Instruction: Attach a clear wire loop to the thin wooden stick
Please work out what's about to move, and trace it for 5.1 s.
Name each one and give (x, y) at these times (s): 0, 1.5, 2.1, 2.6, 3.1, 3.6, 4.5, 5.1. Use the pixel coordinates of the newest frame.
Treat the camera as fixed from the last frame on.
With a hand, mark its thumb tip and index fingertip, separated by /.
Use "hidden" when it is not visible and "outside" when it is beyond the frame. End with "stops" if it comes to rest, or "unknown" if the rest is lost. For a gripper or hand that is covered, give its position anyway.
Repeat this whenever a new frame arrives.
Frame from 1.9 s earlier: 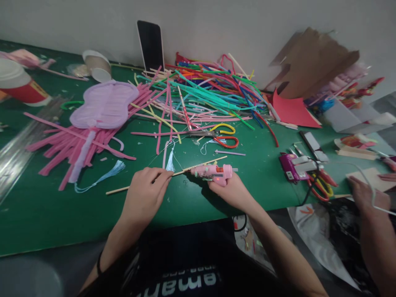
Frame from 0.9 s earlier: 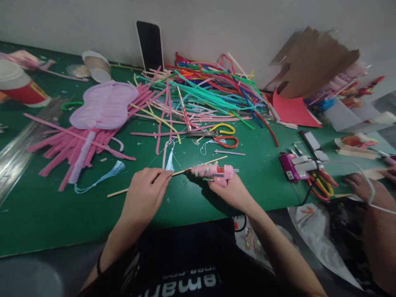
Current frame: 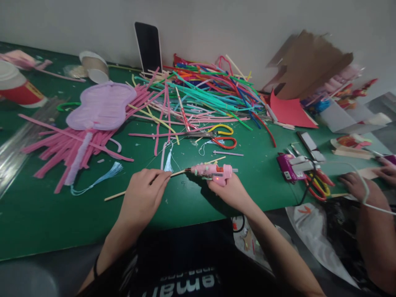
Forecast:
pink hot glue gun: (215, 172) (217, 173) (239, 169) (257, 169) (260, 176) stops
thin wooden stick: (174, 174) (174, 174) (175, 173) (175, 165) (195, 120) (197, 127) (184, 139) (183, 138)
left hand: (169, 181)/(171, 174) (168, 181)/(171, 175) (168, 181)/(171, 173) (166, 176)/(170, 168) (197, 131)/(192, 128) (193, 134)/(192, 134) (183, 126)/(187, 127) (179, 123)/(177, 121)
right hand: (212, 184)/(216, 187) (214, 185)/(219, 187) (230, 177)/(232, 173) (256, 175)/(262, 170) (227, 117)/(210, 119) (197, 127)/(196, 130) (185, 145)/(182, 145) (185, 144)/(187, 149)

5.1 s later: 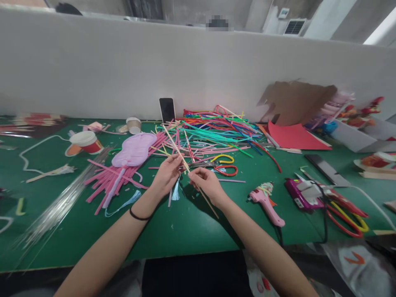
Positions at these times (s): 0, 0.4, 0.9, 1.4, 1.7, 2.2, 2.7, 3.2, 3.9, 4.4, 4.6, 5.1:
left hand: (183, 158)/(183, 157) (184, 158)/(182, 158) (184, 159)/(188, 160) (189, 164)/(191, 163) (189, 164)/(191, 164) (189, 164)/(192, 163) (189, 165)/(192, 163) (188, 164)/(192, 161) (189, 167)/(194, 164) stops

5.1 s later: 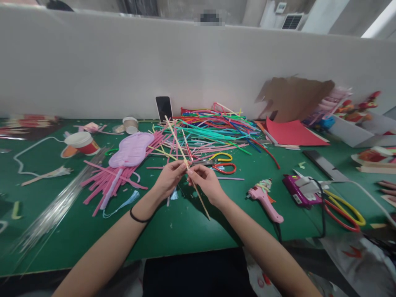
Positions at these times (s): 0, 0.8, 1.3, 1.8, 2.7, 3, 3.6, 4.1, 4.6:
thin wooden stick: (187, 164) (187, 166) (187, 166) (186, 165) (192, 177) (193, 177) (193, 175) (196, 174) (196, 172)
left hand: (188, 165)/(191, 165) (189, 166)/(191, 168) (188, 166)/(191, 168) (188, 166)/(190, 168) (191, 182)/(194, 185) (192, 183)/(195, 184) (194, 180)/(196, 180) (196, 178)/(198, 178) (193, 170)/(198, 176)
right hand: (188, 171)/(189, 175) (188, 171)/(189, 176) (188, 171)/(188, 176) (190, 169)/(189, 174) (192, 176)/(191, 178) (192, 176)/(193, 179) (191, 174)/(192, 177) (194, 170)/(197, 177) (197, 166)/(198, 170)

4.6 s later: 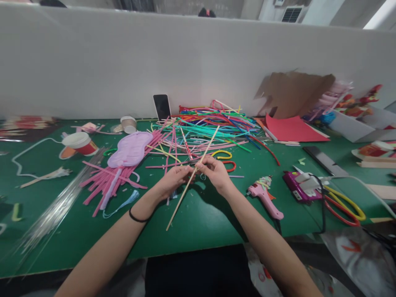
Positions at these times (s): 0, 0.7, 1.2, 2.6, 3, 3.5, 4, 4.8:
thin wooden stick: (195, 171) (193, 166) (195, 167) (194, 166) (193, 170) (188, 172) (182, 168) (183, 167)
left hand: (192, 169)/(197, 175) (192, 168)/(191, 176) (194, 170)/(193, 177) (194, 170)/(193, 176) (189, 164)/(194, 163) (189, 172)/(191, 170) (182, 165)/(185, 163) (185, 162)/(184, 161)
right hand: (196, 165)/(198, 168) (202, 156)/(194, 163) (194, 166)/(194, 168) (193, 165)/(193, 166) (190, 169)/(191, 172) (185, 177)/(189, 177) (193, 164)/(184, 170) (190, 166)/(188, 174)

